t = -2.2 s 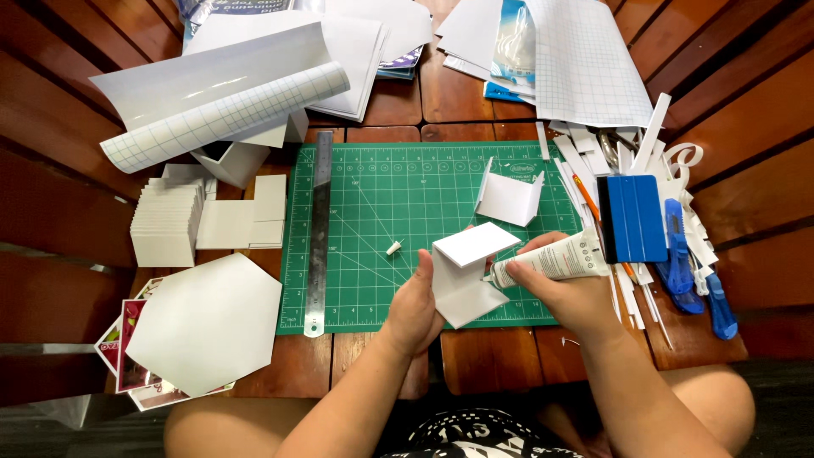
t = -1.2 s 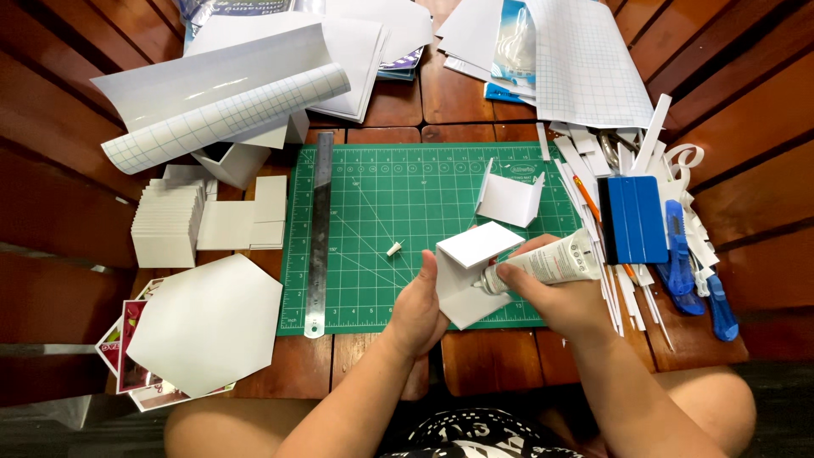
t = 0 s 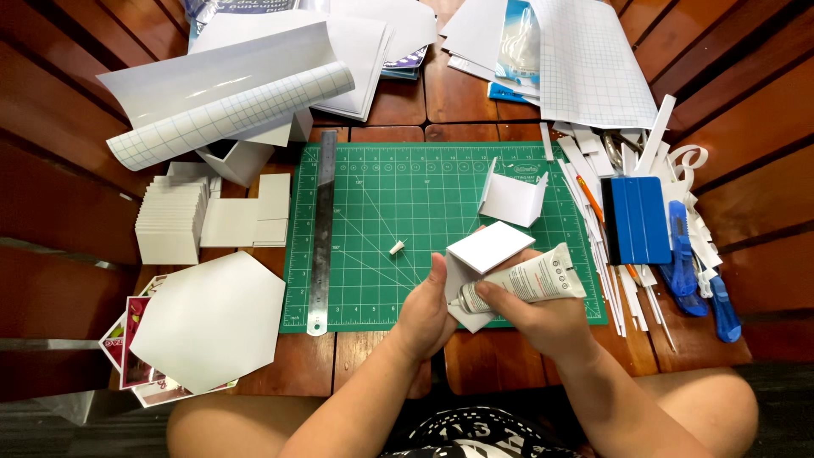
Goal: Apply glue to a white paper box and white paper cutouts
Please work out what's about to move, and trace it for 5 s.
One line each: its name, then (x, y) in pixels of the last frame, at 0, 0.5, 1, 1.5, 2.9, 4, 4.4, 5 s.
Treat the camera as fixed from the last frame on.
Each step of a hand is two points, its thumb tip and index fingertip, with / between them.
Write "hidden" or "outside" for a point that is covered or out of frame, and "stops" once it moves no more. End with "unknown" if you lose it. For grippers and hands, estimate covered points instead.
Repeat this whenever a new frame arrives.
white glue tube: (525, 281) (527, 281) (551, 268) (564, 264) (641, 312) (562, 281) (518, 276) (554, 274)
white three-sided paper box: (483, 268) (484, 268) (482, 272) (483, 274) (436, 147) (454, 113) stops
small white glue cap: (397, 247) (397, 247) (397, 247) (397, 247) (397, 247) (398, 249) (406, 247) (385, 259)
left hand: (434, 251)/(495, 242) (434, 252)/(494, 242) (429, 253)/(491, 249) (429, 253)/(495, 253) (401, 121)/(434, 134) (408, 246)/(389, 225) (407, 247)/(406, 240) (387, 262)/(390, 252)
right hand: (467, 284)/(479, 271) (473, 286)/(487, 274) (500, 274)/(511, 265) (515, 267)/(524, 259) (658, 283)/(634, 301) (586, 281)/(568, 263) (529, 296)/(532, 275) (531, 284)/(530, 262)

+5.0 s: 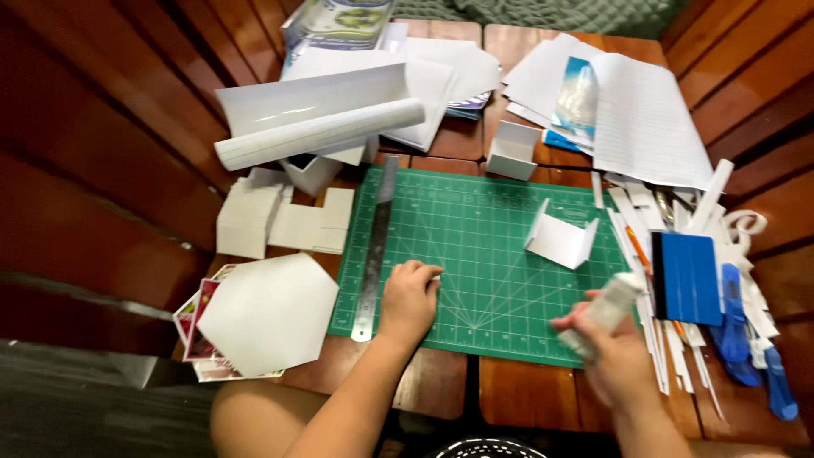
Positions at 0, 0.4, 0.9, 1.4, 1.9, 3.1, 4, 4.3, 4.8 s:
white glue tube: (602, 314) (651, 313) (653, 332) (657, 327) (631, 245) (448, 199) (609, 304) (605, 315) (612, 311)
white paper box piece with short sides: (561, 238) (561, 238) (561, 238) (561, 238) (561, 238) (401, 217) stops
white square paper cutout: (295, 226) (300, 228) (307, 230) (307, 211) (394, 280) (415, 338) (506, 266) (495, 262) (501, 237)
left hand: (435, 281)/(439, 272) (310, 214)/(309, 202) (286, 234)/(302, 222) (292, 249)/(305, 191) (401, 306)/(381, 236) (436, 358)/(408, 297) (506, 295)/(483, 242) (502, 289)/(463, 242) (540, 275)/(473, 219)
right hand: (577, 321)/(578, 300) (621, 303)/(639, 292) (624, 320)/(636, 316) (627, 317)/(637, 311) (584, 267)/(626, 236) (422, 241)/(431, 192) (594, 306)/(615, 293) (594, 328)/(598, 298) (602, 325)/(610, 301)

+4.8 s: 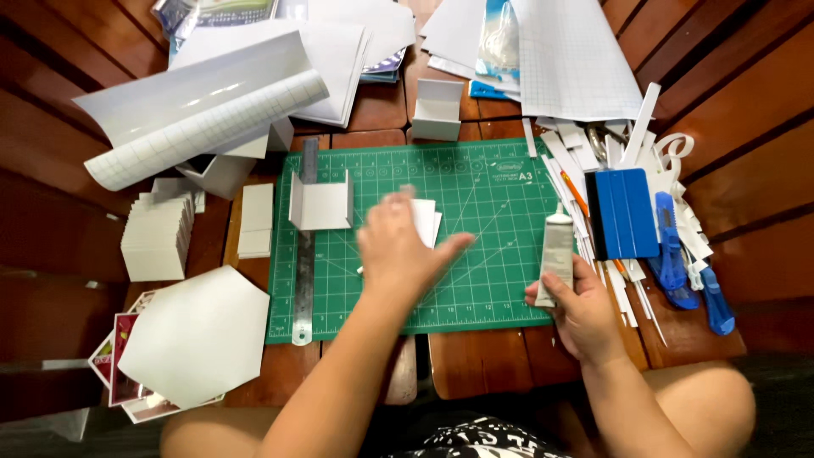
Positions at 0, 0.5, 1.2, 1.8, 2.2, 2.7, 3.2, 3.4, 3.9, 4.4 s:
white glue tube: (556, 258) (557, 246) (545, 249) (546, 246) (569, 242) (568, 240) (573, 246) (581, 255) (562, 239) (537, 213)
white square paper cutout: (421, 219) (421, 219) (421, 219) (418, 207) (425, 208) (458, 276) (465, 275) (473, 274) (458, 270) (463, 272)
left hand: (468, 241)/(392, 193) (526, 308)/(505, 254) (444, 261)/(441, 241) (422, 243)/(411, 186) (440, 242)/(420, 174) (457, 304)/(461, 228) (471, 308)/(472, 235) (474, 309)/(477, 242) (478, 302)/(454, 231) (477, 304)/(461, 231)
right hand: (547, 275)/(554, 249) (546, 267)/(551, 235) (541, 274)/(545, 247) (544, 271)/(559, 246) (571, 262)/(579, 250) (578, 258)/(569, 252) (593, 255)/(586, 253) (613, 248)/(595, 239) (572, 232)/(558, 221) (510, 209)/(512, 206)

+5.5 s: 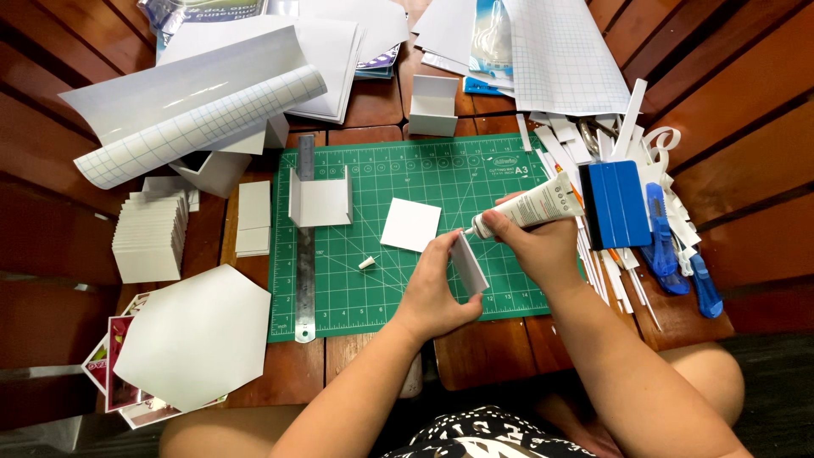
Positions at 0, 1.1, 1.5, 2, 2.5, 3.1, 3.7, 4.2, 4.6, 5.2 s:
white glue tube: (529, 207) (539, 224) (543, 231) (548, 240) (552, 249) (555, 257) (566, 250) (537, 263) (530, 265) (517, 270)
white square paper cutout: (468, 265) (467, 265) (468, 265) (468, 265) (467, 265) (466, 265) (467, 265) (479, 261) (480, 271) (482, 301)
left hand: (477, 299)/(460, 229) (476, 299)/(460, 230) (477, 300)/(461, 230) (477, 300)/(461, 230) (478, 300)/(461, 229) (476, 299)/(461, 230) (477, 299)/(461, 231) (491, 278)/(469, 242) (502, 302)/(458, 247) (473, 350)/(486, 247)
right hand: (485, 214)/(497, 208) (493, 231)/(505, 224) (493, 237)/(506, 229) (499, 246)/(512, 237) (501, 255)/(513, 246) (506, 264)/(519, 253) (531, 256)/(535, 253) (571, 245)/(527, 253) (563, 249)/(523, 249) (523, 262)/(493, 270)

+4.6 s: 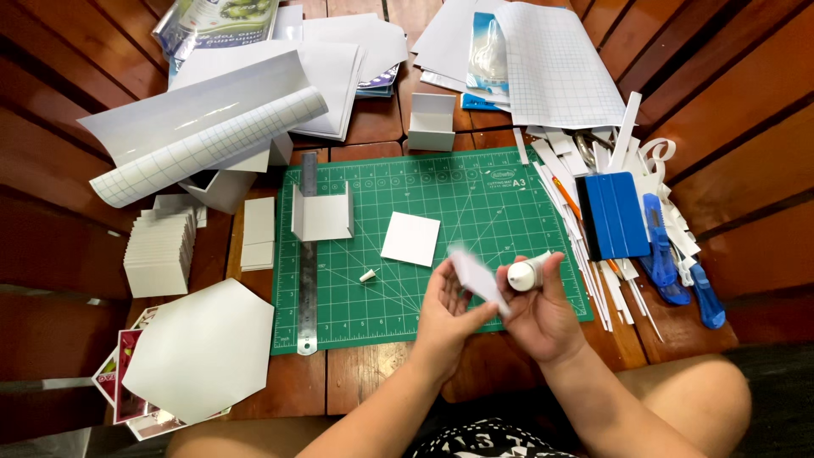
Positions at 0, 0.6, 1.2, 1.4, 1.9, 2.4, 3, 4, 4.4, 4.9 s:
white glue tube: (528, 272) (514, 278) (578, 242) (573, 231) (543, 238) (537, 242) (538, 246) (540, 254) (539, 260) (541, 267)
white square paper cutout: (478, 279) (480, 308) (480, 265) (472, 267) (463, 274) (463, 275) (463, 274) (461, 273) stops
left hand: (498, 309)/(456, 255) (469, 356)/(482, 255) (497, 332)/(485, 245) (500, 317)/(471, 234) (486, 303)/(461, 242) (487, 304)/(461, 242) (487, 304)/(459, 241) (487, 303)/(457, 241) stops
right hand: (560, 257)/(521, 257) (520, 270)/(492, 278) (593, 229)/(556, 231) (560, 228)/(550, 219) (498, 241)/(517, 222) (491, 245)/(509, 228) (490, 249)/(507, 233) (492, 258)/(508, 240) (496, 264)/(510, 247) (496, 269)/(510, 256)

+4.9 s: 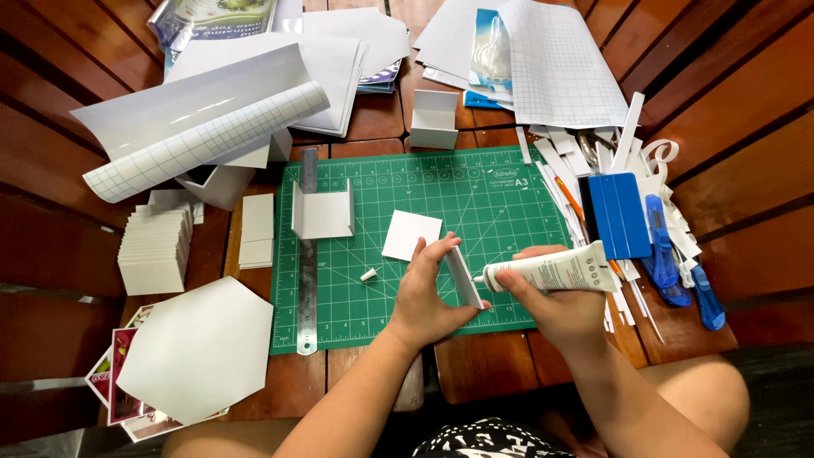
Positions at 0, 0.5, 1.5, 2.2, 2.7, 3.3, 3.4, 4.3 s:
white glue tube: (549, 272) (550, 280) (556, 290) (588, 259) (613, 286) (591, 285) stops
white square paper cutout: (462, 275) (459, 274) (457, 272) (478, 234) (499, 193) (491, 197) stops
white square paper cutout: (412, 235) (412, 235) (412, 235) (412, 235) (412, 235) (428, 233) (428, 233) (429, 259)
left hand: (488, 304)/(458, 242) (487, 303)/(455, 241) (486, 300)/(452, 240) (496, 273)/(468, 197) (501, 233)/(492, 179) (449, 249)/(395, 218) (445, 248)/(399, 219) (457, 265)/(398, 224)
right hand: (503, 274)/(518, 261) (503, 282)/(518, 265) (511, 292)/(525, 279) (626, 241)/(576, 254) (651, 270)/(605, 277) (633, 266)/(588, 274) (629, 266)/(587, 274) (626, 263)/(589, 274)

